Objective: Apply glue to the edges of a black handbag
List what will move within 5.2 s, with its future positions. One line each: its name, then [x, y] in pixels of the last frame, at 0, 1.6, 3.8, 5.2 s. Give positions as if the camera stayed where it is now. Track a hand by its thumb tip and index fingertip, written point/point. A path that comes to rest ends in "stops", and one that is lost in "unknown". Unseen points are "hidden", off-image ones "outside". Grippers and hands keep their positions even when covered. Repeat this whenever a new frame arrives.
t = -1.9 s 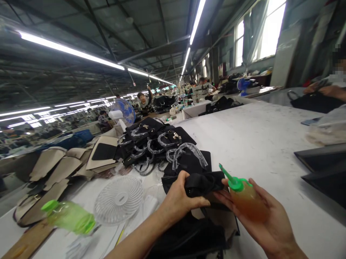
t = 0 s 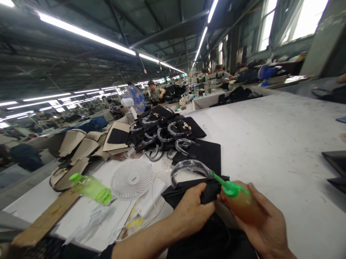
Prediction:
black handbag with beige sides: [205, 227] [210, 213] [206, 225] [208, 231]
glue bottle with green nozzle: [243, 204] [264, 235] [321, 240] [289, 213]
left hand: [216, 203]/[216, 200] [217, 185]/[220, 190] [236, 195]/[233, 194] [235, 195]/[232, 194]
right hand: [251, 187]/[236, 185] [265, 211]/[229, 194] [319, 231]/[308, 219] [281, 211]/[277, 203]

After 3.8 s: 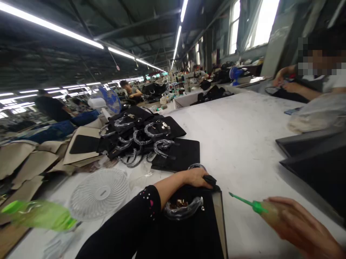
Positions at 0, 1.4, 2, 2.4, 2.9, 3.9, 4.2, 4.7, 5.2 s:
black handbag with beige sides: [187, 227] [189, 232] [189, 234] [190, 234] [188, 235] stops
glue bottle with green nozzle: [277, 216] [254, 199] [254, 201] [257, 202] [257, 205] [259, 209] [260, 216] [263, 225] [260, 215]
right hand: [275, 209]/[268, 199] [248, 198]/[245, 191] [250, 200]/[247, 192] [252, 200]/[249, 192] [256, 207]/[252, 200] [256, 208]/[250, 201] [256, 213]/[251, 206] [260, 222]/[254, 213] [260, 220]/[254, 212]

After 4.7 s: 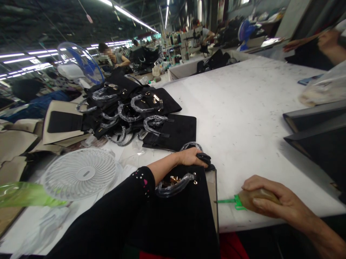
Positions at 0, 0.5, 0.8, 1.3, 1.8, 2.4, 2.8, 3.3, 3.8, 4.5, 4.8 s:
black handbag with beige sides: [177, 209] [177, 207] [177, 206] [175, 208] [175, 208] [175, 207] [174, 206] [175, 207] [175, 207] [175, 206] [182, 201]
glue bottle with green nozzle: [256, 200] [255, 192] [257, 200] [258, 212] [264, 227] [267, 240] [266, 235] [266, 236] [263, 223] [265, 248] [297, 246]
left hand: [207, 168]/[206, 166] [207, 168]/[205, 166] [207, 168]/[206, 166] [208, 168]/[205, 166] [207, 168]/[205, 166] [207, 168]/[205, 166] [208, 167]/[205, 166] [208, 168]/[204, 166] [208, 168]/[204, 166] [208, 168]/[205, 167] [206, 158]/[201, 156]
right hand: [254, 198]/[248, 190] [254, 196]/[249, 188] [256, 203]/[251, 196] [257, 209]/[251, 201] [260, 223]/[254, 215] [264, 238]/[257, 227] [264, 238]/[257, 229] [262, 231]/[254, 224] [261, 224]/[253, 215] [265, 245]/[256, 237] [299, 243]/[289, 226]

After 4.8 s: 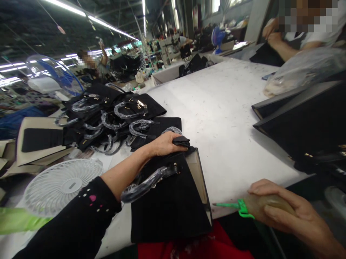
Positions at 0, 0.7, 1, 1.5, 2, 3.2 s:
black handbag with beige sides: [170, 193] [174, 170] [173, 169] [171, 165] [171, 165] [167, 177]
glue bottle with green nozzle: [264, 209] [258, 191] [247, 183] [239, 176] [237, 181] [238, 183]
left hand: [188, 152]/[184, 151] [187, 142]/[190, 145] [191, 142]/[188, 149] [188, 138]/[185, 144] [188, 136]/[184, 142] [181, 171]/[172, 172]
right hand: [265, 206]/[258, 195] [256, 191]/[252, 181] [244, 183]/[241, 175] [236, 178]/[233, 170] [232, 179]/[228, 174] [233, 183]/[229, 179]

